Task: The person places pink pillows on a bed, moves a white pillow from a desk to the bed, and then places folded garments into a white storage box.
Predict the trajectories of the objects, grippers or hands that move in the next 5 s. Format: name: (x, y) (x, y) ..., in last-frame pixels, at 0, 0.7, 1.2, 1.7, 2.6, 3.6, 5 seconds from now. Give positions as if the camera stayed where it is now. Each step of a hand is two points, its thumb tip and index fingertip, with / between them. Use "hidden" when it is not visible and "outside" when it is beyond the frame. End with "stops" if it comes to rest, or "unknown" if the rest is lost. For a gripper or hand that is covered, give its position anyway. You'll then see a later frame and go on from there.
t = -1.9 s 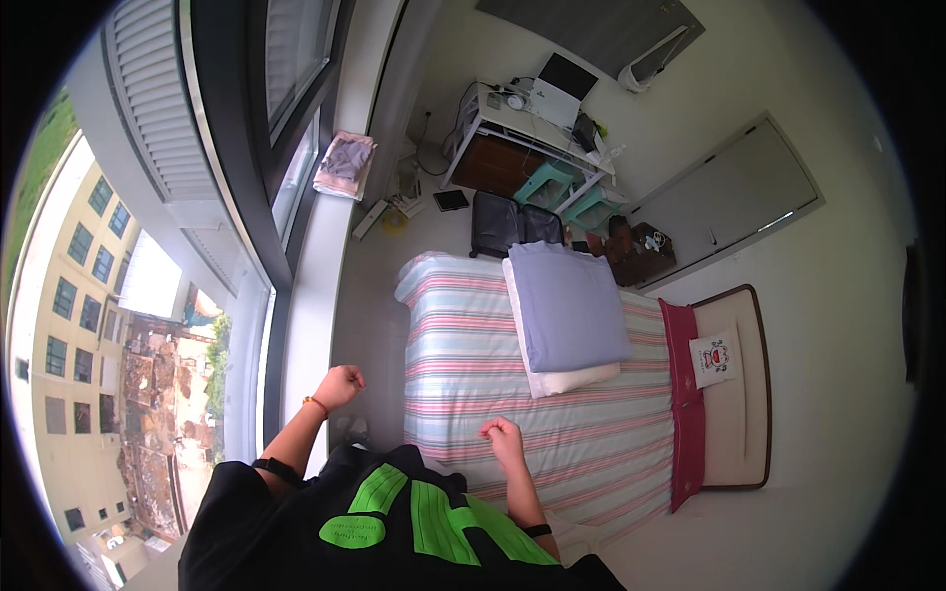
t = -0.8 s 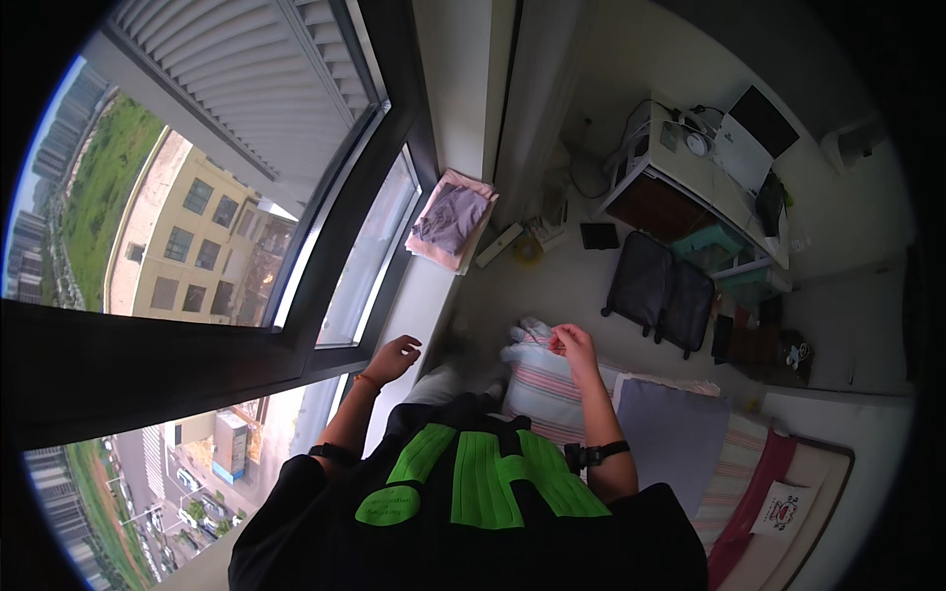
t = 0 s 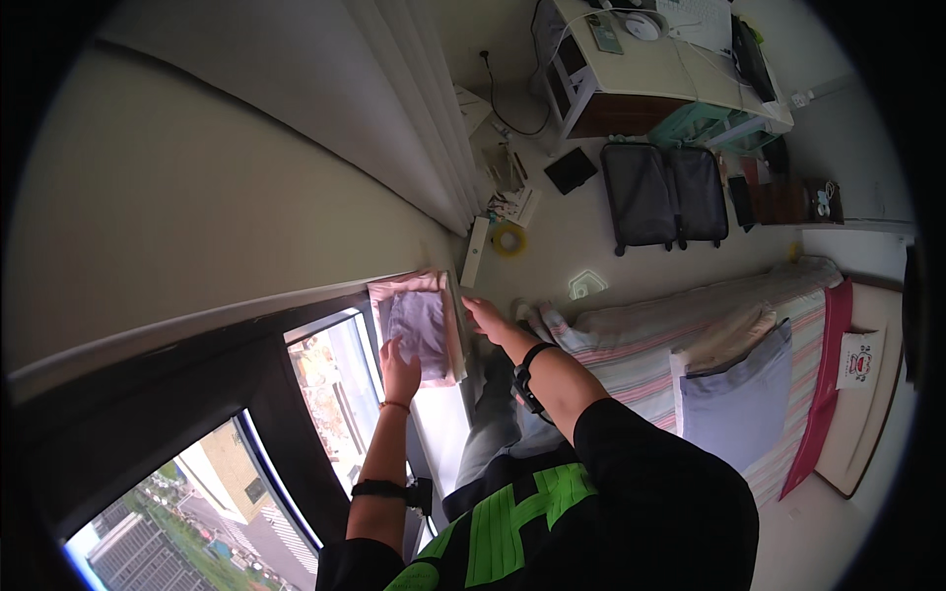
stack of folded pink and lavender garments: (415, 327) (422, 337) (440, 372) (600, 376) (697, 575) (765, 487) hidden
folded gray garment: hidden hidden (484, 339) hidden hidden (735, 510) (716, 428)
folded white garment: hidden hidden hidden hidden hidden (752, 485) (730, 491)
left hand: (413, 357)/(401, 335) (404, 334)/(395, 335) (427, 375)/(435, 361) (576, 358)/(554, 287) outside (744, 472)/(742, 477) (750, 414)/(746, 393)
right hand: (462, 295)/(462, 306) (447, 302)/(447, 313) (493, 313)/(481, 328) (632, 339)/(600, 329) (682, 563)/(688, 543) (749, 515)/(756, 504) (624, 571)/(626, 567)

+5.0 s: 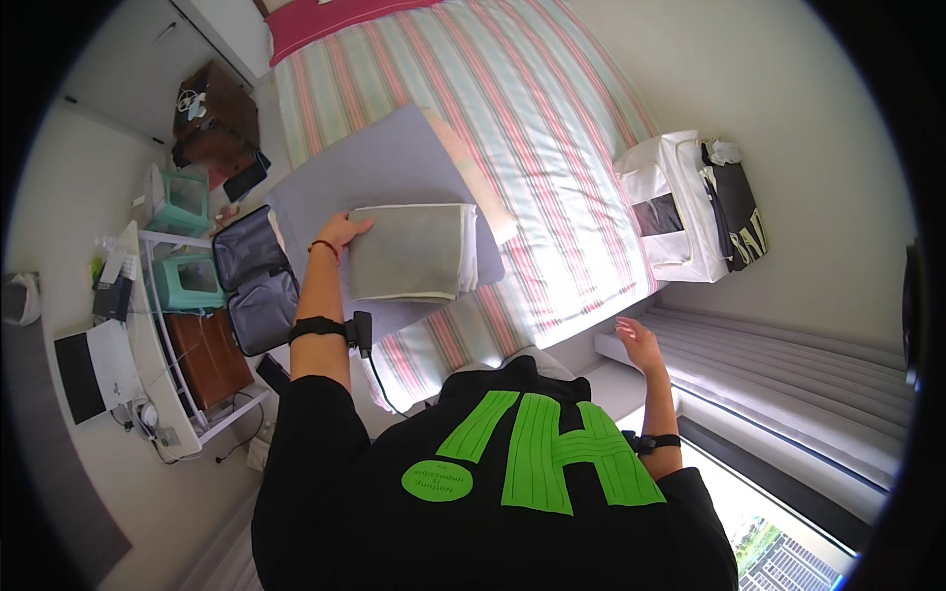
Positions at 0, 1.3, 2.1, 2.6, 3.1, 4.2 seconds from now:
folded gray garment: (408, 251) (625, 354) (728, 354) (766, 286) (760, 231) (747, 217)
left hand: (372, 218)/(361, 217) (591, 291)/(580, 281) (695, 355)/(688, 327) (744, 264)/(740, 245) (739, 220)/(734, 204) (707, 188)/(699, 190)
right hand: (621, 330)/(620, 319) (663, 366)/(670, 319) (730, 385)/(719, 359) (761, 329)/(761, 308) (759, 265)/(762, 251) (753, 215)/(753, 209)

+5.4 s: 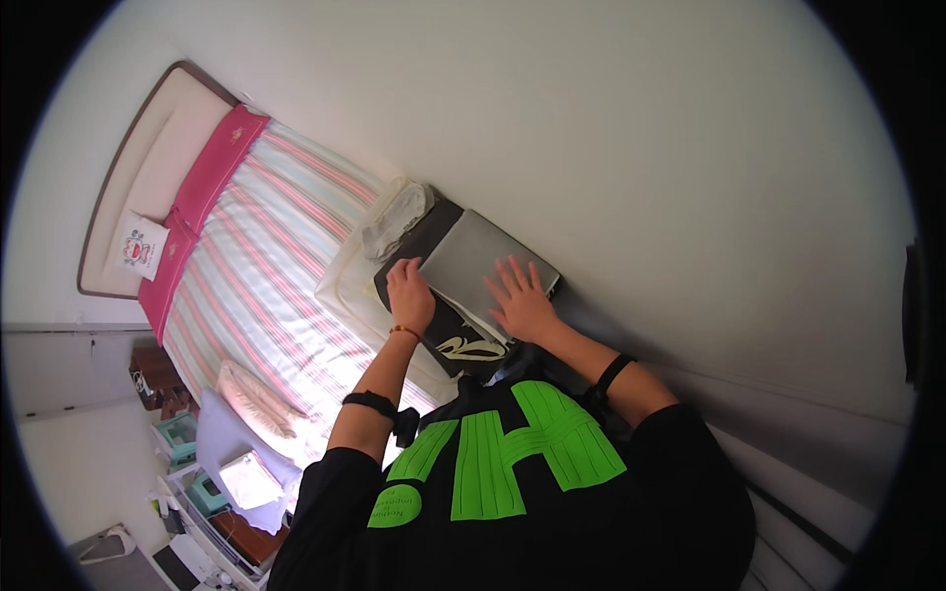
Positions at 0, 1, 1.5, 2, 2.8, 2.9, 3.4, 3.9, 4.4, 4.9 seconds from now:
folded white garment: (251, 479) (251, 479) (251, 479) (251, 479) (235, 484) (233, 485) (301, 524) (352, 542) (392, 513) (418, 485)
left hand: (424, 280)/(420, 262) (383, 475)/(385, 470) (292, 475)/(287, 469) (260, 451)/(245, 437) (230, 471)/(223, 468) (227, 477)/(219, 471) (282, 550)/(276, 542) (326, 586)/(332, 567) (363, 568)/(363, 537) (367, 535)/(359, 506)
right hand: (494, 311)/(492, 277) (464, 284)/(455, 258) (451, 333)/(457, 304) (437, 384)/(435, 364) (388, 396)/(383, 380) (361, 411)/(355, 394) (340, 493)/(317, 484) (412, 538)/(403, 532) (437, 485)/(427, 473) (451, 427)/(447, 417)

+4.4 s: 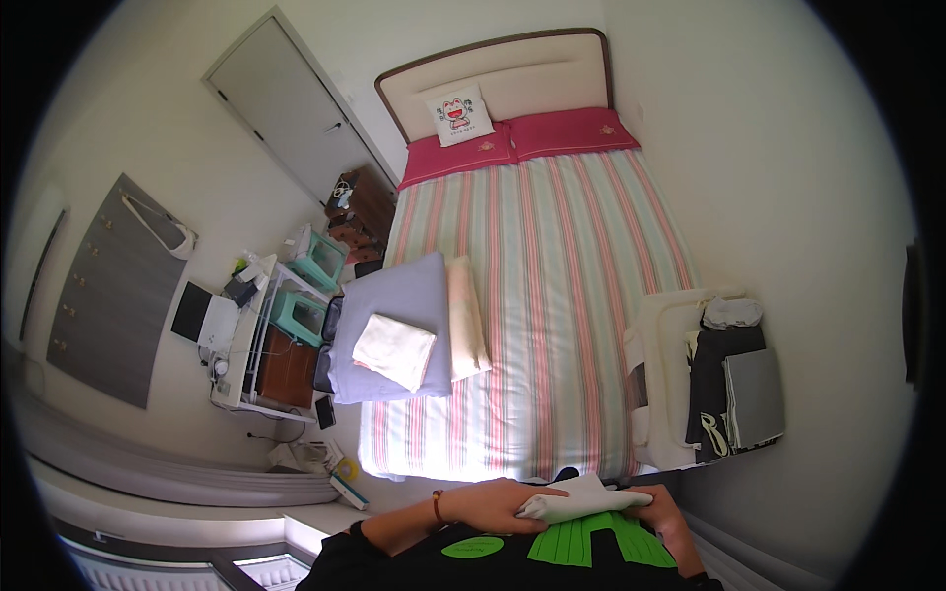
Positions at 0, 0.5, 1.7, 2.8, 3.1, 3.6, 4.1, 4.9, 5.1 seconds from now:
folded white garment: (582, 499) (632, 493) (740, 400) (741, 403) (740, 402) (753, 400) stops
left hand: (535, 526)/(557, 499) (591, 499)/(601, 470) (732, 361)/(743, 352) (749, 349)/(737, 342) (730, 358)/(723, 345) (749, 386)/(768, 371) (752, 384)/(769, 365) (750, 383)/(766, 367) (735, 368)/(749, 348)
right hand: (623, 507)/(619, 493) (675, 472)/(674, 464) (755, 444)/(752, 440) (751, 444)/(741, 446) (725, 450)/(718, 453) (748, 416)/(763, 413) (768, 437)/(760, 446) (748, 423)/(771, 420) (739, 431)/(762, 422)

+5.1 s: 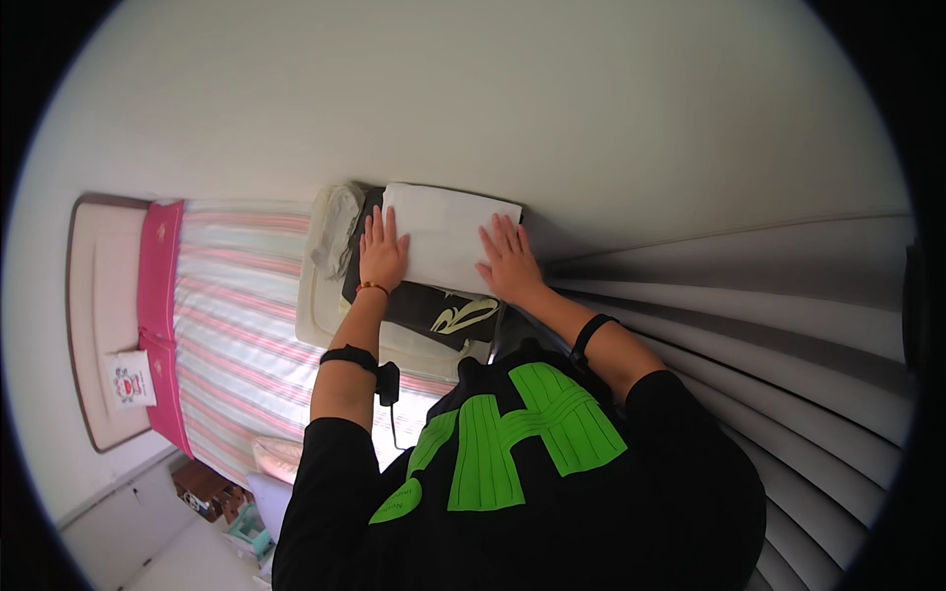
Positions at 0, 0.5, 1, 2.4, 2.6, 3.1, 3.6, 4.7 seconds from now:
left hand: (406, 238)/(391, 210) (322, 408)/(324, 403) outside (374, 529)/(367, 526) (342, 515)/(331, 516) (334, 500)/(326, 505) (329, 526)/(313, 522) (333, 507)/(317, 513)
right hand: (480, 264)/(485, 228) (490, 260)/(495, 232) (522, 209)/(520, 210) (517, 257)/(524, 252) (448, 301)/(449, 295) (404, 409)/(406, 405) (391, 414)/(392, 411) (407, 418)/(408, 415)

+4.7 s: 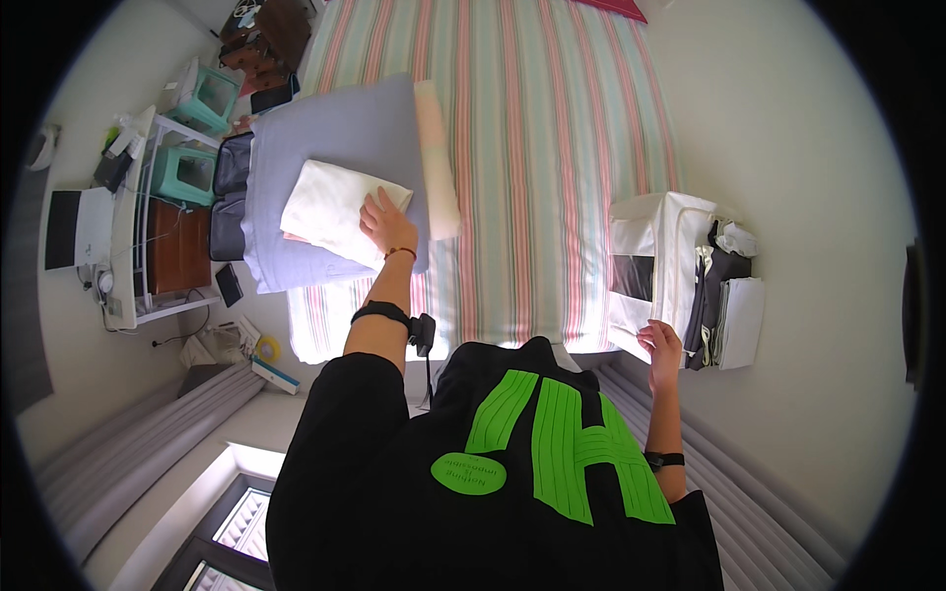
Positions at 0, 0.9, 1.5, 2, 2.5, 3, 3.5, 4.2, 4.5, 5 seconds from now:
folded cream garment: (343, 211) (395, 218) (682, 368) (695, 386) (699, 399) (722, 381) (739, 327) (739, 330) (750, 337) (759, 345)
left hand: (398, 213)/(383, 189) (377, 191)/(384, 181) (689, 436)/(704, 418) (736, 359)/(733, 345) (680, 356)/(680, 361) (715, 343)/(718, 329) (750, 290)/(752, 279) (769, 286)/(762, 276) (777, 292)/(767, 286) (778, 298)/(769, 287)
right hand: (656, 326)/(650, 323) (567, 260)/(553, 250) (682, 316)/(667, 278) (723, 399)/(714, 377) (745, 411)/(737, 402) (753, 409)/(749, 400) (742, 371)/(738, 362) (746, 379)/(740, 376) (762, 386)/(756, 382) (760, 392)/(750, 393)

